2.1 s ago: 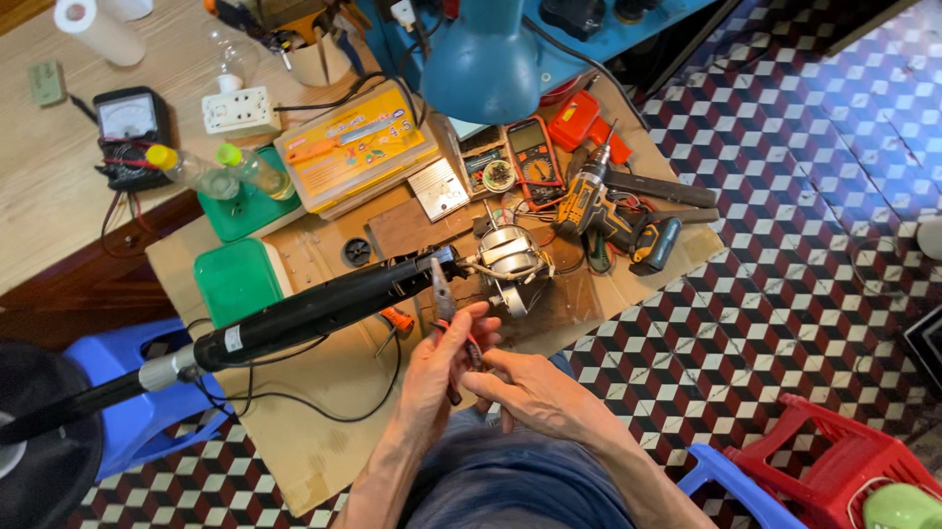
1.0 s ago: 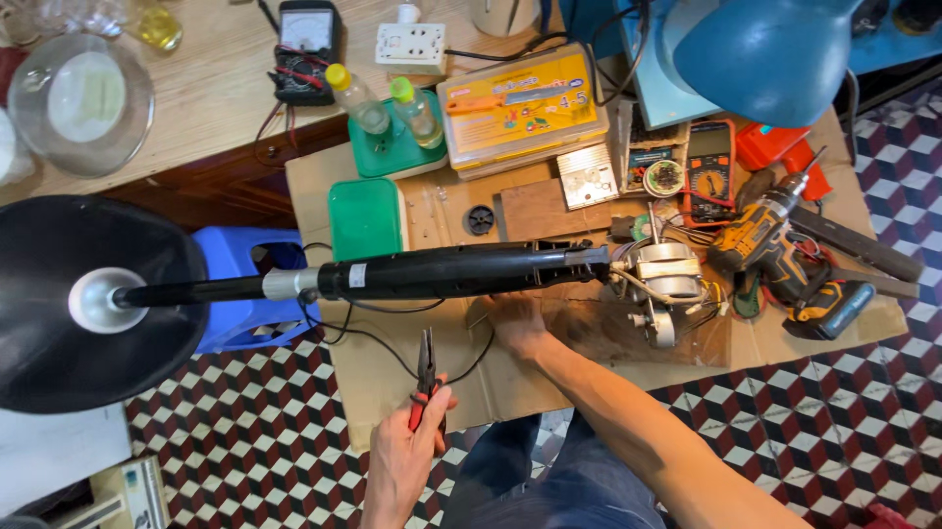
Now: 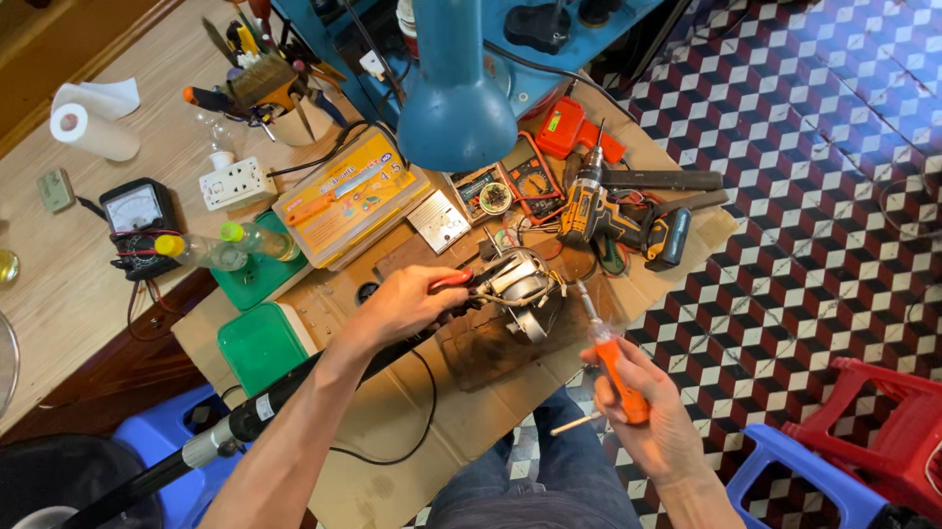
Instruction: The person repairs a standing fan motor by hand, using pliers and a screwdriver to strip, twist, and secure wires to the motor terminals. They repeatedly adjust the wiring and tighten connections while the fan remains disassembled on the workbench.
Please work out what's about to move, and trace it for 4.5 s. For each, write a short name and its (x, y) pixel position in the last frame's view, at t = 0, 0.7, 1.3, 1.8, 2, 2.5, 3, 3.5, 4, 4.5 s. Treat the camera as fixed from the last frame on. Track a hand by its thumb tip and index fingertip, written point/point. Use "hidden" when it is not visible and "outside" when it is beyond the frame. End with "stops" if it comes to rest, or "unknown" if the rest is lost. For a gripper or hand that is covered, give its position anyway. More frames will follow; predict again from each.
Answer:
red and black needle-nose pliers: (464, 281) (483, 243) (485, 240) (491, 235) (495, 233) (506, 222) (514, 217) (515, 210) (534, 208) (544, 215)
orange-handled screwdriver: (608, 350) (581, 317) (590, 287) (555, 270) (551, 274) (539, 277) (537, 277) (541, 281) (563, 304) (587, 305)
left hand: (462, 294)/(463, 289) (481, 252)/(470, 244) (505, 240)/(496, 244) (518, 219)/(516, 214) (519, 209)/(519, 208) (514, 196)/(524, 192) (531, 158)/(539, 193) (522, 169)/(534, 178) (569, 155)/(577, 165) (618, 158)/(592, 198)
right hand: (620, 366)/(598, 343) (571, 349)/(564, 325) (571, 315)/(571, 291) (541, 298)/(545, 268) (537, 299)/(542, 269) (536, 301)/(543, 271) (534, 304)/(541, 272) (535, 306)/(538, 277) (554, 334)/(557, 305) (556, 344)/(561, 315)

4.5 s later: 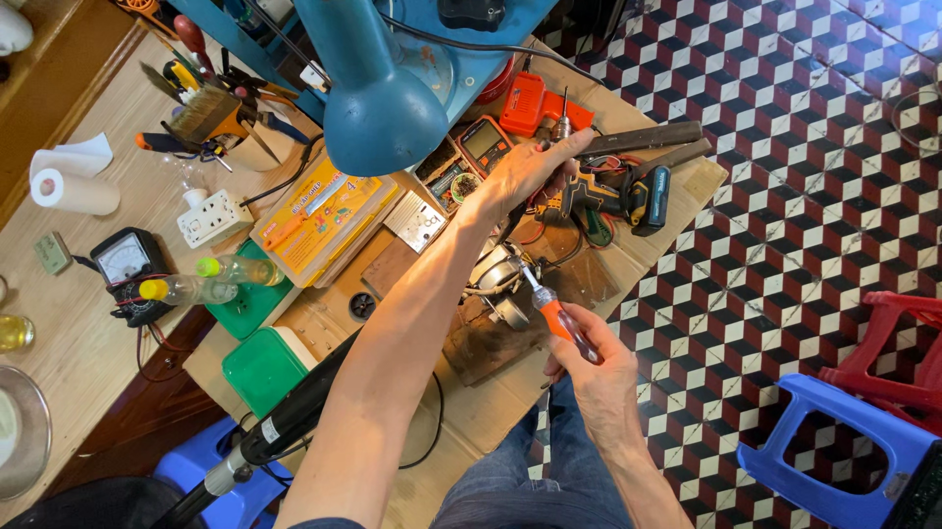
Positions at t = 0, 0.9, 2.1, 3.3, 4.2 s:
red and black needle-nose pliers: (521, 207) (524, 203) (537, 169) (532, 180) (430, 347)
orange-handled screwdriver: (552, 312) (546, 297) (541, 292) (539, 291) (591, 353)
left hand: (582, 133)/(569, 178) (569, 103)/(564, 164) (552, 100)/(553, 154) (551, 117)/(556, 163) (415, 333)/(444, 331)
right hand: (553, 340)/(555, 308) (546, 317)/(556, 286) (539, 303)/(542, 293) (544, 302)/(538, 303) (598, 367)/(591, 361)

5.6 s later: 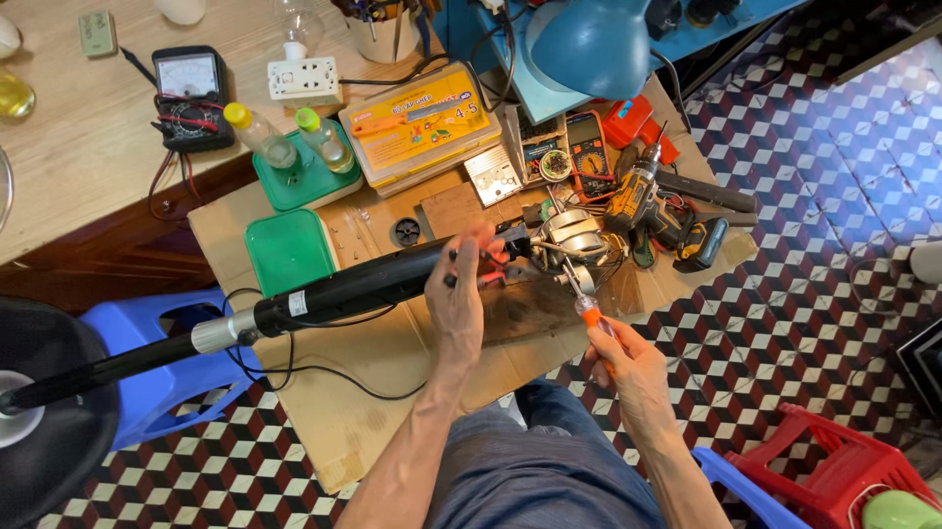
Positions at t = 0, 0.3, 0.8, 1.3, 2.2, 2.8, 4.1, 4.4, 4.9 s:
red and black needle-nose pliers: (486, 267) (529, 194) (544, 195) (540, 197) (541, 202) (564, 186) (527, 204) stops
orange-handled screwdriver: (590, 313) (590, 299) (590, 292) (585, 295) (578, 298) (576, 296) stops
left hand: (470, 246)/(485, 231) (531, 162)/(533, 151) (558, 172)/(548, 171) (555, 174)/(549, 155) (551, 182)/(551, 157) (581, 161)/(588, 148) (463, 161)/(520, 181) (450, 163)/(515, 187) (456, 159)/(513, 184)
right hand: (598, 332)/(588, 319) (592, 316)/(584, 305) (592, 306)/(585, 300) (586, 309)/(580, 301) (579, 311)/(573, 303) (577, 311)/(572, 304) (576, 302)/(565, 296) stops

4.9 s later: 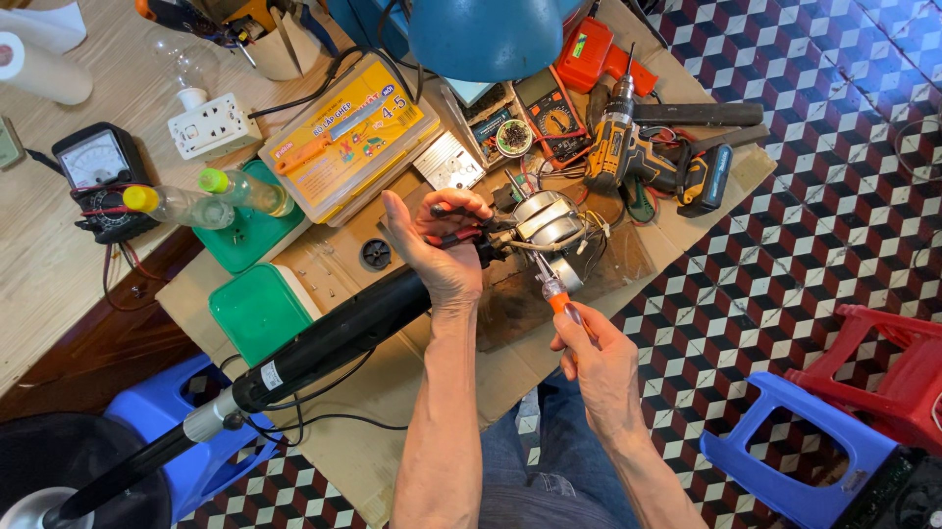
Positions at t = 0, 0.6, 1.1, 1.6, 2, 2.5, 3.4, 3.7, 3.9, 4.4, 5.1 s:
left hand: (381, 205)/(456, 210) (440, 212)/(464, 197) (432, 211)/(465, 205) (439, 206)/(472, 202) (430, 200)/(466, 212) (426, 196)/(460, 208) (427, 197)/(461, 213) (426, 198)/(458, 213) (423, 199)/(462, 210) (431, 208)/(461, 198) (462, 210)/(468, 202)
right hand: (563, 318)/(554, 306) (568, 318)/(556, 307) (572, 316)/(560, 307) (570, 317)/(559, 308) (574, 320)/(563, 310) (564, 328)/(571, 310) (559, 314)/(553, 304) (559, 323)/(558, 311) (562, 323)/(558, 312) (544, 310)/(548, 300) (561, 310)/(546, 306)

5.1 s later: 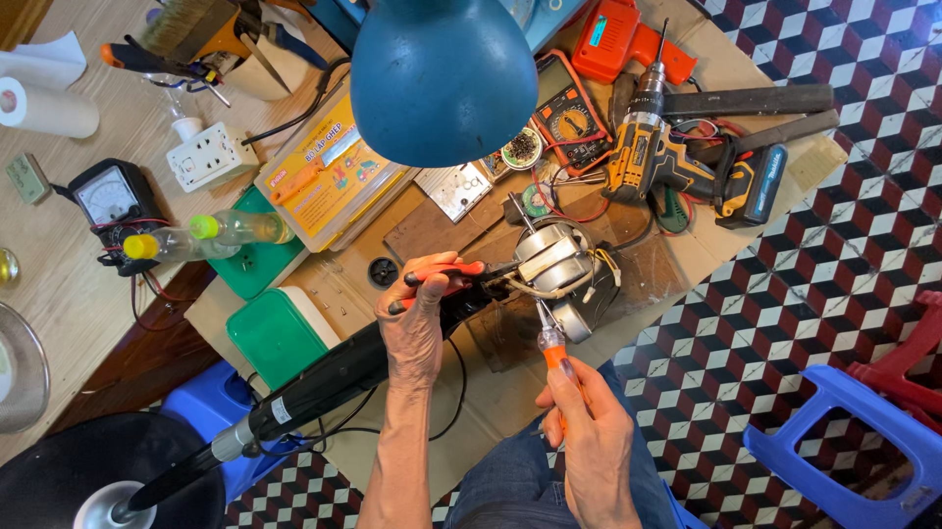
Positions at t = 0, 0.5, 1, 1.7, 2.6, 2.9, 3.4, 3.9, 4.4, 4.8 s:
red and black needle-nose pliers: (461, 278) (457, 269) (457, 268) (454, 283) (439, 290) (442, 293) (448, 308) (448, 316) (459, 305) (454, 315)
left hand: (439, 280)/(451, 261) (431, 278)/(443, 266) (429, 277)/(441, 261) (422, 280)/(453, 266) (395, 258)/(450, 248) (399, 253)/(447, 243) (443, 281)/(483, 264) (423, 298)/(470, 282) (449, 284)/(493, 245) (503, 245)/(539, 219)
right hand: (559, 373)/(546, 361) (553, 370)/(546, 357) (545, 368)/(546, 353) (543, 380)/(562, 347) (541, 390)/(561, 365) stops

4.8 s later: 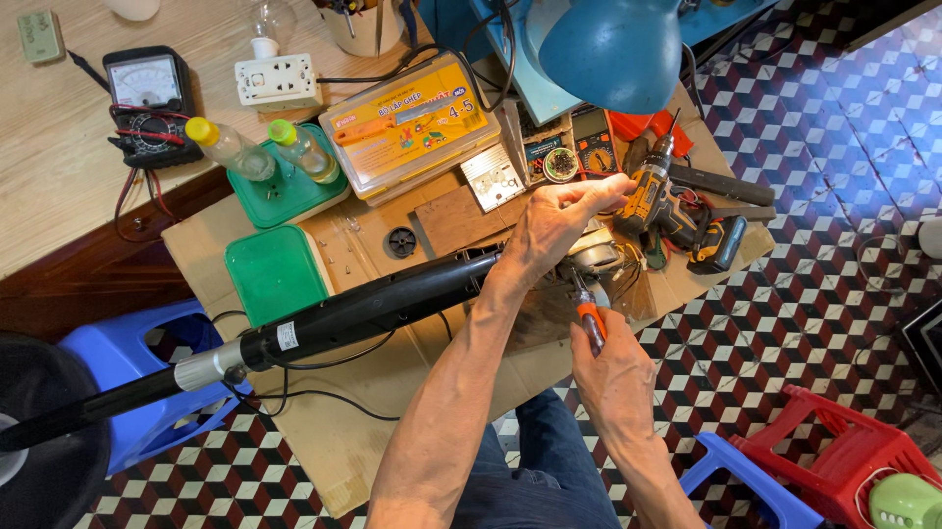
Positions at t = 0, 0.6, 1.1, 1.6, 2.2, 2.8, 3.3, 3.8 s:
red and black needle-nose pliers: (546, 238) (530, 252) (524, 245) (517, 243) (516, 235) stops
left hand: (612, 186)/(626, 183) (509, 230)/(546, 228) (507, 219)/(545, 226) (500, 208)/(531, 235) (488, 194)/(512, 213) (484, 190)/(512, 211) stops

